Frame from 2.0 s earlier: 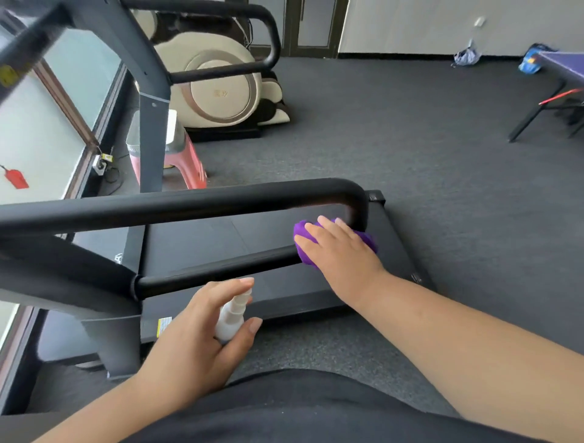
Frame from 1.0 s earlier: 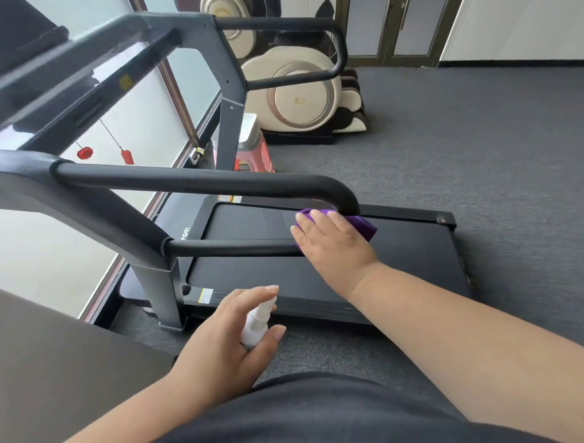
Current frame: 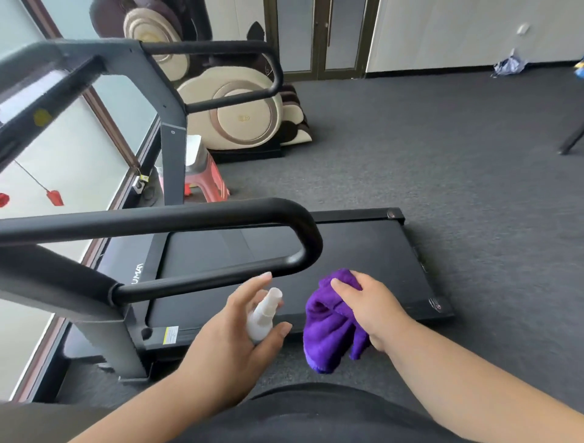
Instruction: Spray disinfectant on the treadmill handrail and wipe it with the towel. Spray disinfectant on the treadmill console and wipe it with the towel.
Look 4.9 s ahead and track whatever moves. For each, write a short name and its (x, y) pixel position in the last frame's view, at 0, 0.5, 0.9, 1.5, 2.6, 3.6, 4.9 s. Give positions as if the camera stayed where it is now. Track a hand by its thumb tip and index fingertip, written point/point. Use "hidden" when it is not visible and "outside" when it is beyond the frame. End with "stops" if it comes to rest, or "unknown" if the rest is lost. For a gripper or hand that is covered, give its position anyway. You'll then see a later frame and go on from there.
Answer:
small white spray bottle: (260, 322) (431, 242) (384, 174) (338, 117) outside (71, 12) outside
purple towel: (333, 322) (474, 276) (413, 206) (341, 131) outside (115, 38) outside
left hand: (294, 331)/(275, 278) (456, 250)/(435, 224) (402, 172)/(381, 148) (347, 115)/(333, 90) outside (87, 18)/outside outside
right hand: (332, 279)/(333, 276) (469, 255)/(446, 248) (405, 191)/(392, 188) (329, 110)/(322, 110) outside (97, 28)/(86, 27) (9, 97)/outside

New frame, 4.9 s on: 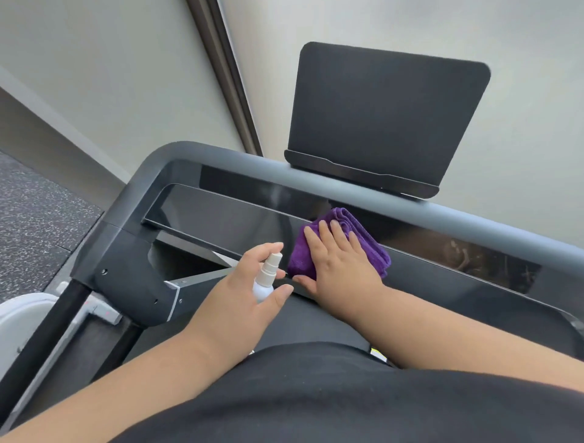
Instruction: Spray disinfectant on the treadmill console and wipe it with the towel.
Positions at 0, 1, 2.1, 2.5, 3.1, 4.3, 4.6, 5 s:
small white spray bottle: (264, 283) (194, 262) (126, 271) (101, 266) (70, 267) (178, 285) (220, 296) (264, 317)
purple towel: (338, 247) (309, 252) (212, 211) (215, 226) (175, 214) (271, 232) (362, 265) (331, 247)
left hand: (288, 288)/(285, 249) (218, 263)/(206, 227) (152, 269)/(134, 236) (126, 262)/(109, 229) (95, 267)/(75, 232) (202, 293)/(200, 255) (245, 305)/(246, 267) (286, 326)/(297, 288)
right hand: (294, 272)/(310, 226) (282, 285)/(298, 237) (185, 244)/(196, 199) (197, 260)/(206, 212) (159, 245)/(167, 201) (239, 248)/(258, 224) (331, 270)/(348, 248) (293, 268)/(303, 230)

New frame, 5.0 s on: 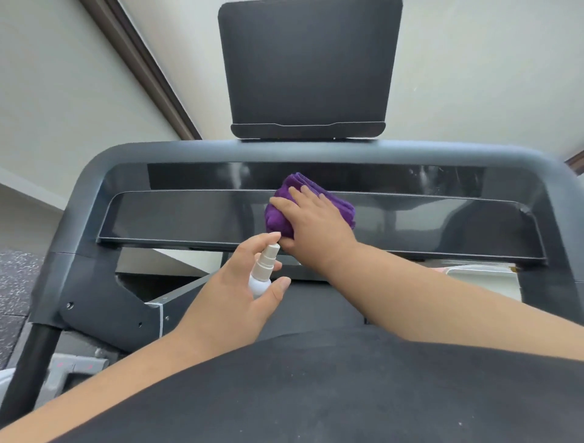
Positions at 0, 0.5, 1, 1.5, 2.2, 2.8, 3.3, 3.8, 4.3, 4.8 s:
small white spray bottle: (260, 279) (354, 268) (386, 267) (410, 261) (341, 268) (173, 248) (122, 226) (169, 218) (264, 217) (356, 220)
purple towel: (306, 206) (430, 214) (450, 221) (497, 215) (383, 226) (250, 241) (158, 279) (197, 274) (288, 279) (390, 297)
left hand: (285, 283)/(284, 237) (373, 279)/(386, 233) (401, 278)/(422, 235) (426, 275)/(446, 230) (358, 275)/(371, 233) (200, 246)/(184, 210) (137, 225)/(127, 203) (181, 222)/(176, 193) (273, 223)/(274, 193) (367, 228)/(367, 200)
right hand: (275, 236)/(274, 197) (400, 233)/(406, 202) (413, 245)/(422, 211) (468, 232)/(482, 203) (363, 263)/(365, 226) (250, 265)/(243, 228) (133, 307)/(159, 265) (172, 295)/(198, 260) (270, 297)/(282, 263) (382, 316)/(373, 276)

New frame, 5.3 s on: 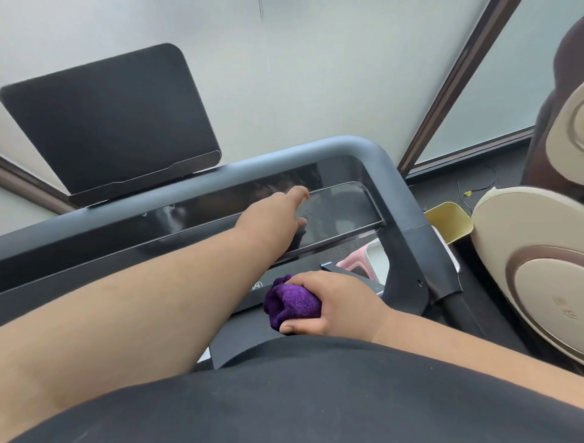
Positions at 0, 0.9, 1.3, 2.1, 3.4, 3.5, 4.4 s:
small white spray bottle: (245, 235) (298, 214) (247, 258) (224, 276) (228, 288) (220, 297) (156, 342)
purple towel: (292, 304) (314, 284) (336, 195) (329, 199) (328, 201) (329, 204) (217, 235)
left hand: (302, 215)/(302, 192) (315, 224)/(312, 189) (266, 257)/(252, 215) (240, 273)/(233, 239) (252, 287)/(242, 254) (242, 294)/(232, 260) (178, 332)/(166, 299)
right hand: (279, 324)/(281, 291) (301, 301)/(302, 266) (321, 211)/(335, 180) (317, 218)/(324, 187) (317, 226)/(316, 193) (306, 230)/(308, 195) (192, 281)/(195, 226)

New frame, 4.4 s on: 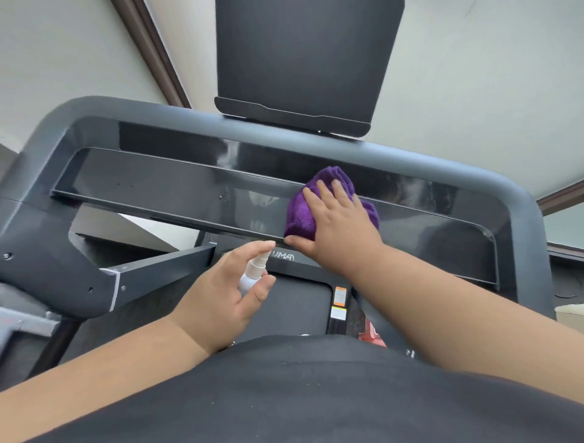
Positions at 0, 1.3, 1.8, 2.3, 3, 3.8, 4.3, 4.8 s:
small white spray bottle: (251, 277) (56, 209) (10, 208) outside outside outside outside outside
purple towel: (327, 206) (209, 183) (189, 186) (129, 173) (99, 173) (77, 164) (73, 165) (160, 177)
left hand: (272, 280)/(276, 243) (92, 206)/(68, 171) (52, 206)/(14, 171) (27, 210)/outside outside outside outside (14, 198)/outside
right hand: (286, 235)/(307, 185) (171, 213)/(199, 167) (153, 216)/(184, 174) (101, 207)/(121, 164) (71, 207)/(93, 164) (52, 196)/(71, 156) (39, 199)/(63, 158) (136, 198)/(158, 162)

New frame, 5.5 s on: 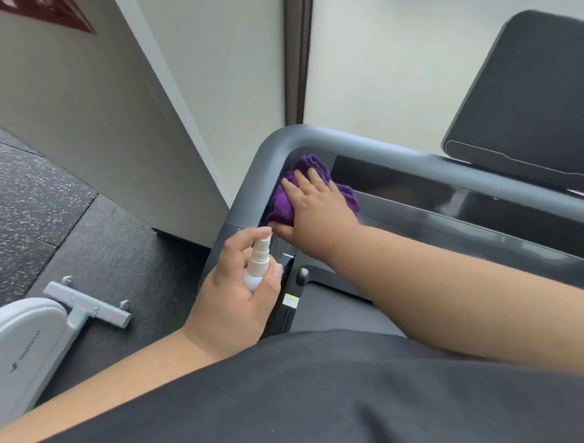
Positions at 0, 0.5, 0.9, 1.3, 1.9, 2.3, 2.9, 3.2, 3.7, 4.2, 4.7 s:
small white spray bottle: (255, 272) (319, 258) (392, 261) (473, 288) outside outside outside outside outside outside (409, 341)
purple towel: (306, 192) (397, 221) (480, 246) (481, 239) outside outside outside outside outside outside (468, 269)
left hand: (280, 269)/(273, 233) (341, 258)/(340, 220) (408, 269)/(425, 229) (486, 297)/(511, 261) outside outside outside outside outside outside (421, 325)/(438, 294)
right hand: (270, 221)/(286, 176) (365, 244)/(381, 206) (446, 259)/(470, 224) (435, 258)/(451, 215) outside outside outside outside outside outside (457, 288)/(452, 256)

